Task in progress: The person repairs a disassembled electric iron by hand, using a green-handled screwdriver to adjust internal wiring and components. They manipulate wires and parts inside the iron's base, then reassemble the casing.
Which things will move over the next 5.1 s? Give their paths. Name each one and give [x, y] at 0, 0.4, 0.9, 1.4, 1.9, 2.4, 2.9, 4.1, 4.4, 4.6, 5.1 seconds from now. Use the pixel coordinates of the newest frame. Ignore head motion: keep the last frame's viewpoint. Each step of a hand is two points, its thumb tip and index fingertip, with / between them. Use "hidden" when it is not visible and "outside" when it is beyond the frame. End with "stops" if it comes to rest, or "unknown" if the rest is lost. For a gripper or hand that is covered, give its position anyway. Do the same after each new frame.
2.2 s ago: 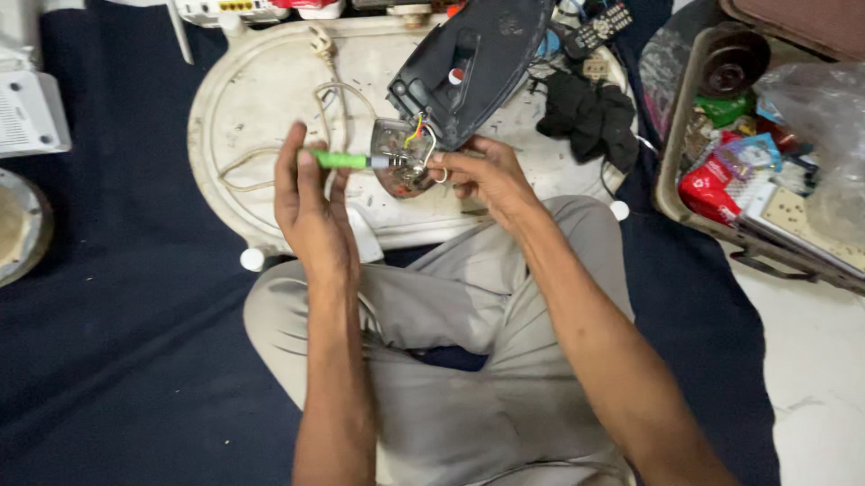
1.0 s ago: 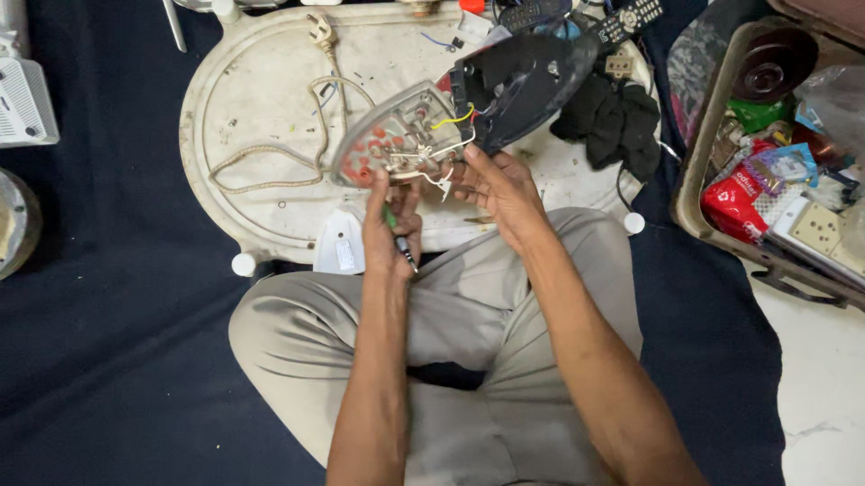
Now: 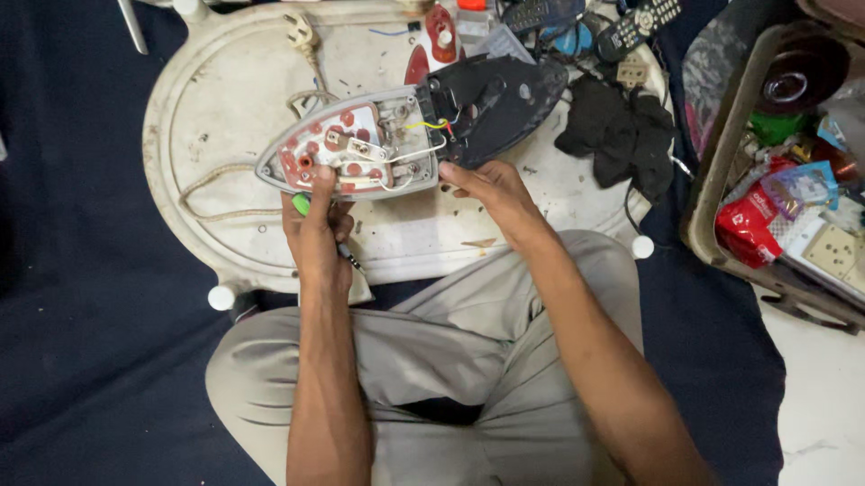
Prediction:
green-handled screwdriver: [314, 219] [336, 213] [343, 227] [384, 230] [402, 250] [438, 235] [370, 204] [400, 207] [401, 211] [403, 213] [410, 219]
iron base with wiring and black cover: [385, 139] [394, 128] [417, 165] [425, 158] [424, 169] [420, 165] [412, 158] [415, 180] [417, 177] [418, 180] [413, 184]
left hand: [326, 170]/[315, 162] [329, 155]/[326, 143] [368, 202]/[376, 214] [409, 221]/[404, 217] [457, 225]/[453, 218] [445, 237]/[440, 225] [403, 186]/[396, 181] [422, 187]/[418, 179] [426, 193]/[422, 185] [427, 197]/[426, 189] [428, 200]/[422, 191]
right hand: [452, 173]/[441, 179] [496, 142]/[486, 151] [496, 157]/[491, 153] [496, 150]/[497, 141] [500, 151]/[483, 152] [487, 165]/[475, 168] [466, 187]/[458, 202] [441, 206]/[444, 190] [445, 204]/[446, 191] [443, 208]/[445, 193] [452, 205]/[457, 192]

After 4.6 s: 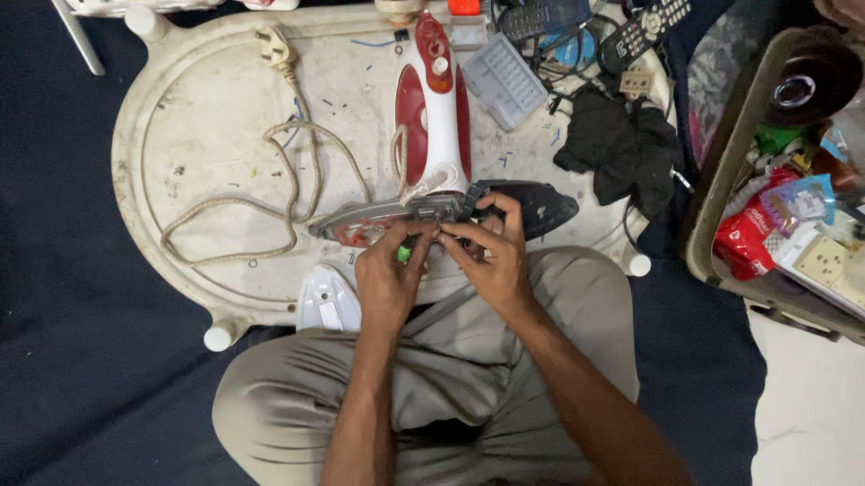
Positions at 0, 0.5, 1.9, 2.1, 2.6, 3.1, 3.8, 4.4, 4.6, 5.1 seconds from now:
green-handled screwdriver: [403, 252] [411, 258] [394, 228] [379, 241] [407, 221] [398, 228] [389, 232] [381, 228] [380, 227] [393, 224]
iron base with wiring and black cover: [416, 213] [411, 218] [408, 189] [420, 217] [406, 200] [411, 202] [411, 203] [405, 190] stops
left hand: [428, 234]/[427, 225] [429, 237]/[422, 227] [428, 214]/[423, 208] [409, 234]/[406, 225] [425, 218]/[421, 207] [428, 218]/[424, 209] [415, 220]/[408, 211] [413, 209]/[409, 202] [419, 208]/[414, 197] [428, 207]/[428, 193]
right hand: [444, 240]/[446, 225] [453, 237]/[459, 224] [455, 212]/[466, 198] [454, 236]/[474, 222] [455, 227]/[458, 219] [455, 209]/[459, 198] [454, 227]/[455, 213] [448, 204]/[446, 190] stops

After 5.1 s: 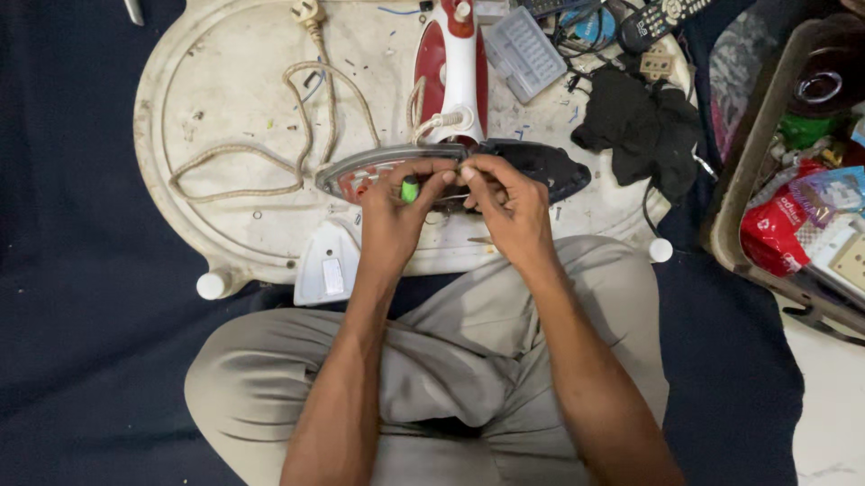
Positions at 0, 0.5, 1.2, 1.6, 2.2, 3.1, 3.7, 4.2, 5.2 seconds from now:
green-handled screwdriver: [409, 192] [417, 198] [422, 207] [405, 198] [386, 202] [409, 199] [407, 199] [415, 195] [416, 193]
left hand: [446, 176]/[447, 164] [448, 180]/[446, 165] [448, 187]/[442, 177] [441, 187]/[439, 185] [425, 190]/[420, 173] [440, 188]/[435, 178] [439, 185]/[434, 175] [441, 185]/[434, 174] [444, 182]/[441, 171]
right hand: [469, 177]/[465, 162] [465, 179]/[464, 165] [462, 187]/[458, 176] [457, 198]/[457, 182] [466, 191]/[467, 175] [458, 194]/[457, 181] [463, 188]/[459, 175] [458, 188]/[460, 177] [466, 189]/[466, 178]

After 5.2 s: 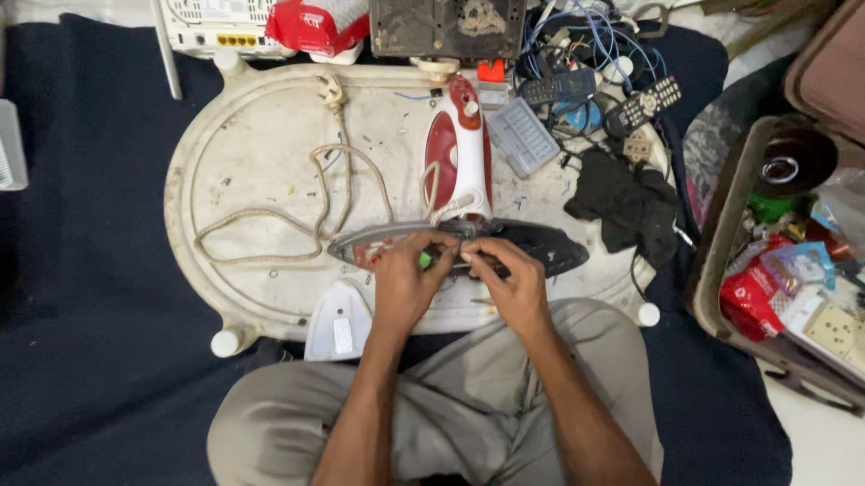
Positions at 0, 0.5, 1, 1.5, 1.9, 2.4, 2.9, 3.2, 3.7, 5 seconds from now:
green-handled screwdriver: [424, 259] [428, 271] [420, 262] [422, 263] [426, 265] [423, 261] [414, 259] [402, 259] [394, 258] [410, 271]
iron base with wiring and black cover: [430, 235] [437, 241] [436, 232] [432, 236] [435, 235] [436, 234] [435, 238] [439, 235] [447, 238] [446, 248]
left hand: [451, 250]/[448, 239] [455, 262]/[453, 250] [453, 255]/[451, 242] [452, 259]/[446, 244] [456, 260]/[451, 245] [454, 254]/[450, 244] [451, 253]/[451, 242] [441, 250]/[445, 240] [433, 248]/[440, 238] [446, 261]/[446, 248]
right hand: [471, 257]/[470, 246] [469, 262]/[470, 249] [470, 255]/[471, 244] [471, 260]/[471, 251] [475, 257]/[475, 248] [477, 260]/[476, 248] [484, 260]/[480, 251] [483, 256]/[481, 247] [495, 249]/[494, 237] [502, 261]/[500, 253]

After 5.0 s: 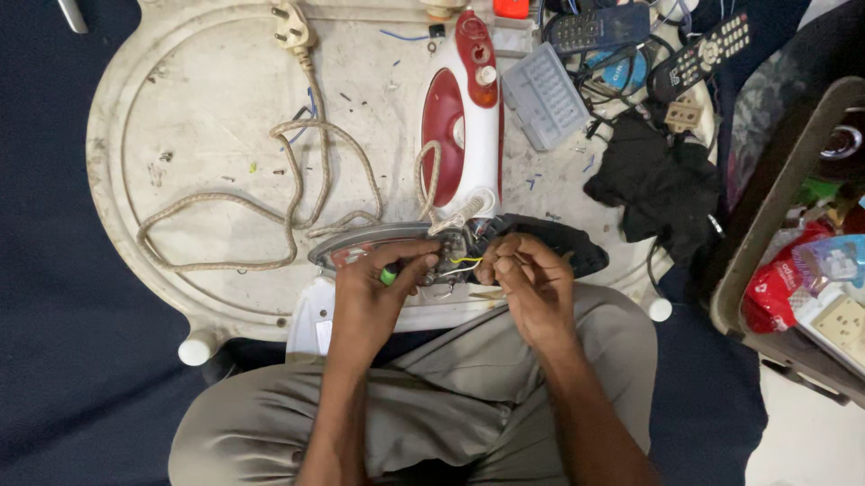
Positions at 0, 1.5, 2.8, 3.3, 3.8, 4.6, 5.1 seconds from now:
green-handled screwdriver: [388, 275] [379, 276] [414, 253] [430, 240] [425, 233] [407, 283] [435, 283]
iron base with wiring and black cover: [432, 246] [436, 253] [433, 219] [433, 218] [433, 211] [455, 255] [475, 263]
red and white iron housing: [462, 124] [462, 124] [462, 124] [462, 124] [462, 124] [476, 147] [495, 162]
left hand: [432, 263]/[433, 245] [409, 262]/[404, 248] [435, 244]/[426, 222] [455, 222]/[444, 209] [448, 225]/[437, 212] [447, 265]/[429, 255] [470, 274]/[458, 253]
right hand: [501, 264]/[499, 254] [499, 267]/[490, 249] [474, 236]/[475, 224] [476, 237]/[477, 226] [475, 234]/[477, 218] [483, 290]/[489, 274] [508, 287]/[505, 260]

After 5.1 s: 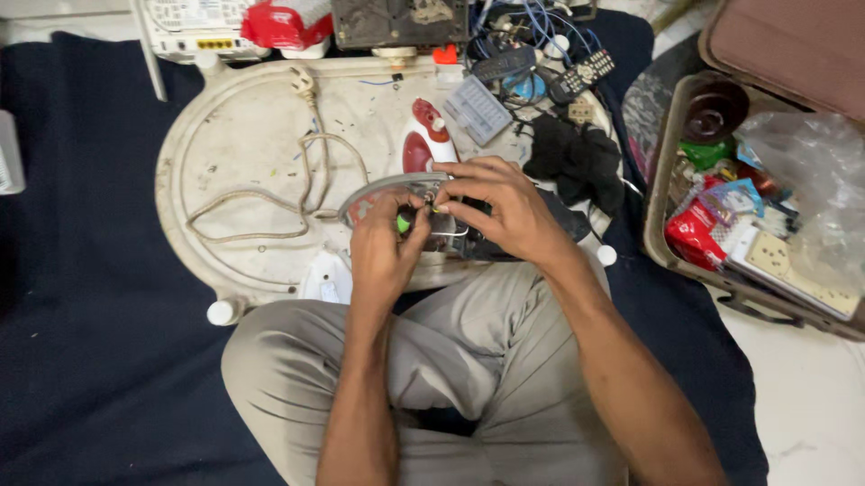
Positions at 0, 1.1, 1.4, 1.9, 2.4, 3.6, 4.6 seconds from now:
green-handled screwdriver: [403, 224] [391, 245] [392, 257] [392, 258] [392, 260] [361, 227] [354, 224]
iron base with wiring and black cover: [426, 203] [420, 261] [410, 248] [411, 242] [410, 244] [428, 224] [423, 180]
red and white iron housing: [428, 139] [436, 196] [441, 207] [443, 209] [444, 215] [433, 165] [470, 136]
left hand: [425, 214]/[415, 201] [422, 239]/[417, 224] [423, 246]/[423, 235] [420, 243]/[424, 232] [425, 252]/[425, 239] [409, 232]/[400, 206] [399, 197]/[383, 180]
right hand: [448, 211]/[444, 197] [437, 246]/[438, 233] [443, 255]/[444, 246] [448, 257]/[448, 245] [448, 256]/[448, 248] [483, 188]/[490, 179] [454, 205]/[460, 191]

